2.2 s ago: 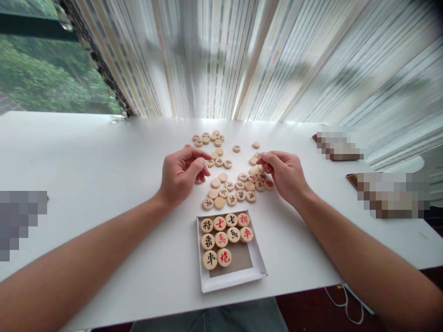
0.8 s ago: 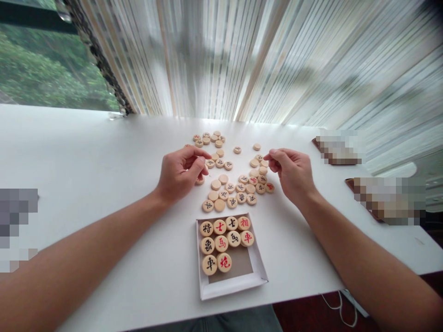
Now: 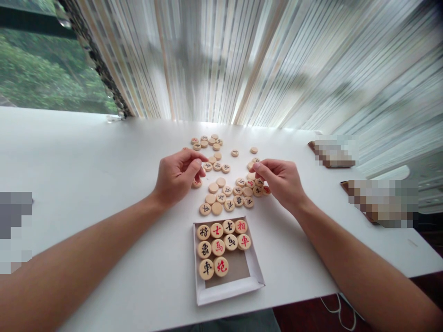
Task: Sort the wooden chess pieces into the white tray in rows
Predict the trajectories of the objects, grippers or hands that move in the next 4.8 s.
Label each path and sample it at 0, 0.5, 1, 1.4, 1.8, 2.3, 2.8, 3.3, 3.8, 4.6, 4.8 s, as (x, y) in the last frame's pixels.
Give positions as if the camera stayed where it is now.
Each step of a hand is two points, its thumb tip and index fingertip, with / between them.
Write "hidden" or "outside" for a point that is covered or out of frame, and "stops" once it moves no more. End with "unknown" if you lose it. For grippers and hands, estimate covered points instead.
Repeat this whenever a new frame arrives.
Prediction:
wooden chess piece with black 炮 character: (241, 183) (241, 183) (241, 183) (241, 183) (241, 183) (241, 183) (241, 183) (241, 183) (241, 183) (234, 175) (240, 174)
left hand: (200, 162)/(207, 163) (201, 161)/(207, 162) (191, 153)/(197, 151) (174, 141)/(179, 138) (182, 150)/(188, 150) (187, 152)/(192, 153) (207, 171)/(215, 162) (205, 167)/(214, 159) (184, 151)/(193, 153) (188, 153)/(198, 155) (194, 157)/(203, 160)
right hand: (252, 165)/(250, 173) (247, 169)/(247, 176) (247, 172)/(245, 179) (245, 174)/(243, 179) (244, 176)/(242, 180) (245, 175)/(242, 180) (241, 177)/(237, 179) (229, 182)/(222, 171) (236, 182)/(229, 175) (232, 175)/(234, 174) (233, 179)/(239, 172)

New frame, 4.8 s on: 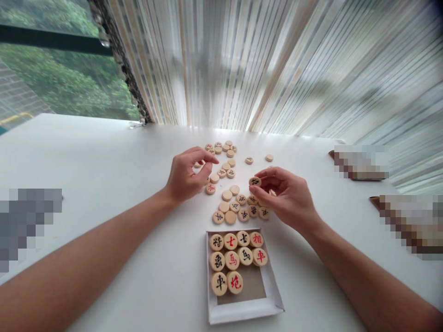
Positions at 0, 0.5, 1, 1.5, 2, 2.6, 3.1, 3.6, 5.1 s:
wooden chess piece with black 炮 character: (255, 183) (256, 190) (253, 194) (256, 193) (256, 192) (255, 189) (260, 197) (255, 194) (253, 192)
left hand: (210, 164)/(218, 166) (246, 188)/(250, 183) (255, 196)/(258, 194) (257, 195)/(262, 190) (258, 196)/(263, 190) (258, 198)/(258, 182) (261, 207)/(272, 195) (260, 204)/(266, 189) (253, 203)/(256, 185)
right hand: (249, 187)/(254, 180) (248, 202)/(253, 202) (250, 204)/(252, 200) (253, 204)/(253, 193) (254, 197)/(252, 192) (255, 199)/(249, 186) (248, 206)/(254, 203) (258, 193)/(245, 192) (252, 199)/(249, 187)

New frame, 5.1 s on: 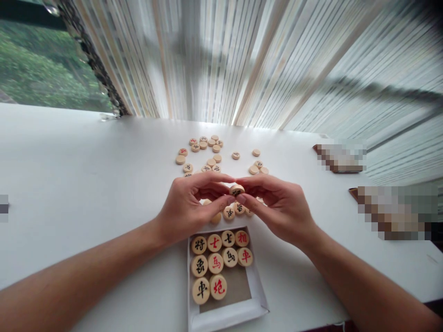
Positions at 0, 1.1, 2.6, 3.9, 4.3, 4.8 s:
wooden chess piece with black 炮 character: (237, 190) (237, 191) (238, 202) (237, 196) (237, 199) (240, 205)
left hand: (237, 202)/(239, 183) (239, 201)/(239, 186) (243, 214)/(245, 197) (233, 201)/(236, 195) (230, 201)/(235, 198) (231, 208)/(236, 207)
right hand: (236, 197)/(232, 185) (236, 200)/(231, 185) (237, 194)/(245, 217) (237, 204)/(230, 196) (236, 211)/(231, 195) (235, 217)/(234, 205)

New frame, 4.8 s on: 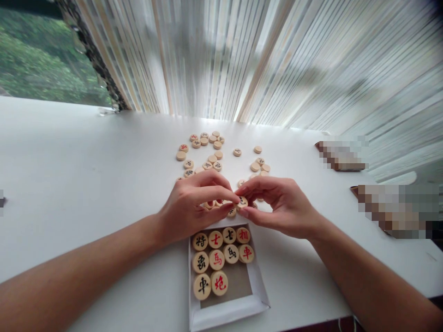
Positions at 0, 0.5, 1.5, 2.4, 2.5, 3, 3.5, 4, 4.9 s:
wooden chess piece with black 炮 character: (242, 202) (250, 211) (242, 218) (244, 284) (242, 285) (238, 285) (236, 280) stops
left hand: (233, 205)/(238, 204) (217, 186)/(231, 188) stops
right hand: (237, 214)/(236, 201) (247, 222)/(247, 207) (241, 232)/(238, 215) (249, 292)/(251, 291) (246, 291)/(252, 291) (237, 294)/(254, 295) (241, 283)/(249, 298) (235, 293)/(241, 295) (235, 286)/(246, 293)

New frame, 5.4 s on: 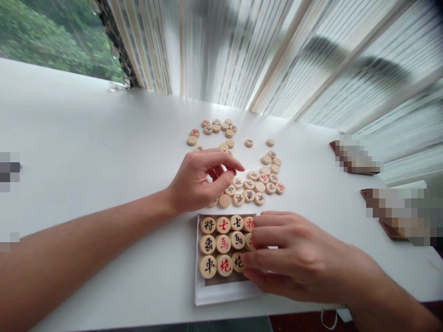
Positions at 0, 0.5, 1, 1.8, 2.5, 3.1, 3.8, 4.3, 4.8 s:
wooden chess piece with black 炮 character: (228, 153) (228, 153) (228, 153) (228, 155) (245, 160) (249, 162) (249, 161) (248, 162) (248, 169)
left hand: (231, 173)/(243, 175) (208, 139)/(216, 138) (204, 139)/(214, 140) (203, 141)/(214, 141) (235, 162)/(237, 159) (245, 170)/(248, 166) (244, 172)/(251, 164) (247, 175)/(250, 161) (243, 184)/(255, 172)
right hand: (245, 264)/(264, 279) (250, 209)/(250, 218) (253, 169)/(249, 172) (225, 161)/(230, 159) (245, 168)/(245, 162) (246, 168)/(246, 165) (247, 165)/(246, 165) (244, 169)/(242, 162) (240, 173)/(241, 176)

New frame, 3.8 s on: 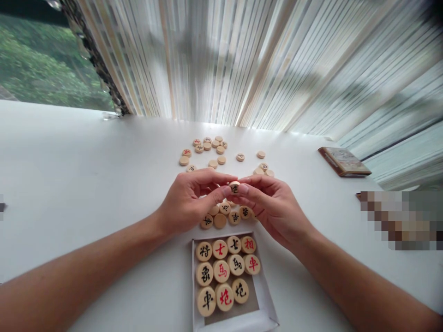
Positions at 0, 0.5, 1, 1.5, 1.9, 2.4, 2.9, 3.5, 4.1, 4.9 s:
wooden chess piece with black 炮 character: (235, 187) (235, 187) (235, 195) (240, 196) (238, 197) (234, 193) (232, 188) (234, 187) (233, 188) (237, 200)
left hand: (235, 192)/(241, 183) (238, 195)/(240, 180) (236, 204)/(246, 191) (237, 204)/(244, 190) (237, 207)/(245, 193) (234, 202)/(240, 185) (232, 198)/(234, 181) (235, 199)/(235, 182) (236, 200)/(237, 185) (239, 210)/(241, 197)
right hand: (237, 187)/(237, 185) (234, 190)/(232, 181) (231, 196)/(233, 196) (231, 203)/(235, 198) (229, 202)/(232, 203) (230, 201)/(227, 187) (233, 200)/(231, 181) (231, 199)/(230, 182) (230, 202)/(228, 197) (224, 214)/(240, 216)

